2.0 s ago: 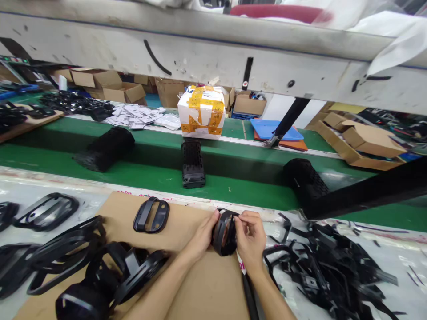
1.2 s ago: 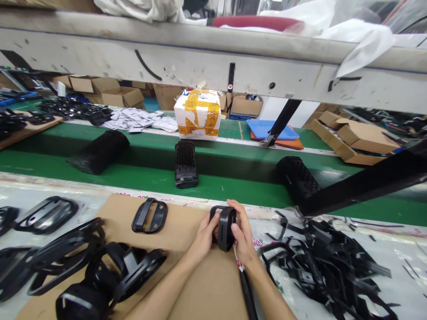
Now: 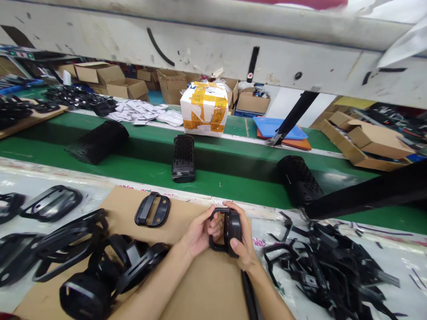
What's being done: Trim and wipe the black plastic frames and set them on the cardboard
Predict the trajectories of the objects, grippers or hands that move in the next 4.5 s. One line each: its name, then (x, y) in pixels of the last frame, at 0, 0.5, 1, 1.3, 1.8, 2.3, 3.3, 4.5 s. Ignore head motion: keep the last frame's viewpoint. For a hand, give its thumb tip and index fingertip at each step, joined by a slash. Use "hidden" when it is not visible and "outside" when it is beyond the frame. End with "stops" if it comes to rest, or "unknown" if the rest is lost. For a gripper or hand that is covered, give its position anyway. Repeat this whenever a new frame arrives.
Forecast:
black plastic frame with handle: (225, 231) (244, 223) (244, 221) (244, 221) (244, 220) (236, 220) (225, 222) hidden
left hand: (217, 204)/(215, 217) (228, 216)/(228, 225) (227, 215)/(229, 227) (226, 216)/(229, 224) (228, 213)/(229, 224) (206, 249)/(204, 226) (212, 262)/(202, 242) (222, 250)/(210, 248)
right hand: (233, 239)/(229, 205) (253, 229)/(251, 202) (252, 222)/(251, 199) (252, 223)/(253, 201) (251, 222)/(252, 199) (239, 224)/(244, 201) (219, 235)/(225, 206) (207, 248)/(206, 220)

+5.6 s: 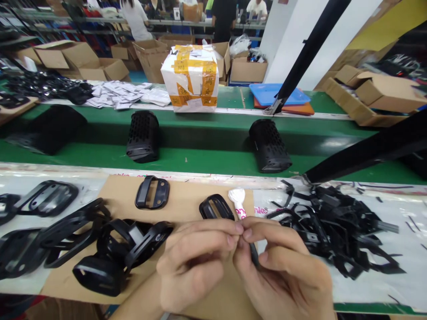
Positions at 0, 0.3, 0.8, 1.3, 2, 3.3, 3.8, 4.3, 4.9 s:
right hand: (243, 240)/(258, 272) (239, 224)/(245, 230) (236, 222)/(244, 226) (237, 221)/(249, 224) (235, 215)/(243, 211) (239, 217)/(246, 218) (237, 218)/(243, 218) (239, 216)/(249, 218) (237, 218)/(246, 219)

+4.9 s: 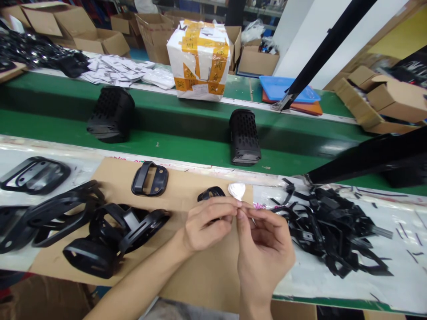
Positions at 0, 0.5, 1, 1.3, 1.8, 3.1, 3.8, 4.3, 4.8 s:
black plastic frame with handle: (211, 194) (211, 194) (211, 194) (211, 194) (211, 194) (211, 194) (211, 194) (211, 194) (217, 207)
hammer with white cloth-wrapped head: (237, 192) (237, 192) (237, 192) (237, 192) (237, 192) (237, 192) (237, 192) (244, 232) (248, 227)
left hand: (229, 220)/(241, 212) (229, 214)/(237, 224) (230, 219)/(241, 213) (232, 216)/(236, 228) (233, 217)/(222, 225) (235, 214)/(236, 230) (232, 221)/(219, 231) (216, 187)/(213, 184) (205, 210)/(198, 189)
right hand: (240, 212)/(249, 214) (241, 211)/(251, 213) (240, 211)/(248, 215) (239, 213)/(247, 216) (245, 222)/(246, 217) (250, 208)/(248, 218) (265, 214)/(261, 217) (244, 238)/(243, 226) unknown

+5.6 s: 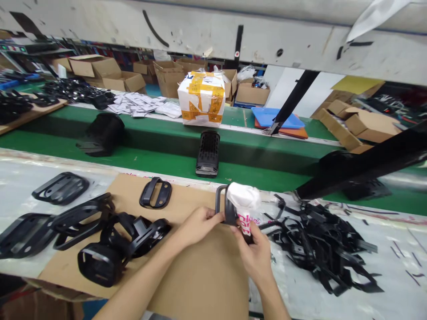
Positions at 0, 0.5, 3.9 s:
black plastic frame with handle: (227, 204) (221, 207) (211, 217)
hammer with white cloth-wrapped head: (246, 227) (250, 242) (242, 228)
left hand: (224, 212)/(210, 227) (212, 203)/(211, 208) (222, 210)/(222, 217)
right hand: (233, 226)/(231, 228) (242, 247)/(244, 234) (226, 236)/(230, 227)

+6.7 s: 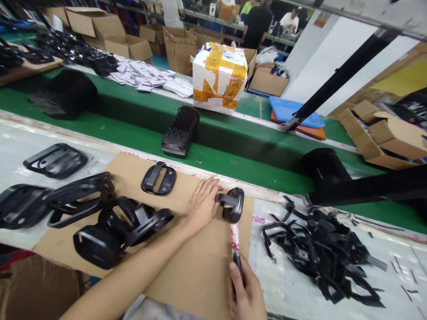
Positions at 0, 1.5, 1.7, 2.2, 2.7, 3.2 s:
black plastic frame with handle: (231, 204) (224, 212) (225, 219) (223, 220) (228, 221) (227, 219)
left hand: (213, 201)/(223, 191) (216, 184)/(218, 198) (220, 190)/(218, 209) (221, 191)/(219, 209) (220, 195)/(220, 211) (221, 190)/(218, 210)
right hand: (235, 263)/(230, 252) (229, 197)/(227, 195) (226, 199)/(227, 194) (224, 200)/(220, 192) (227, 199)/(225, 198) (227, 199)/(225, 197)

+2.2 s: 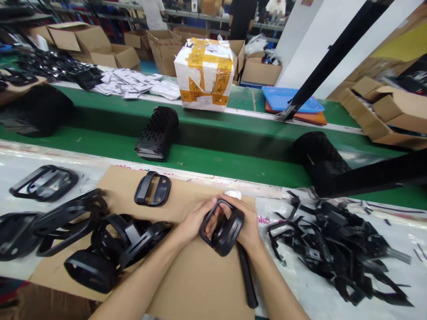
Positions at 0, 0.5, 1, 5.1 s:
hammer with white cloth-wrapped head: (242, 253) (242, 253) (242, 253) (232, 215)
left hand: (217, 196)/(217, 215) (217, 201)/(219, 216) (217, 195)/(216, 216) outside
right hand: (222, 205)/(217, 197) (224, 204)/(222, 203) (225, 203)/(222, 201) (228, 197)/(227, 197)

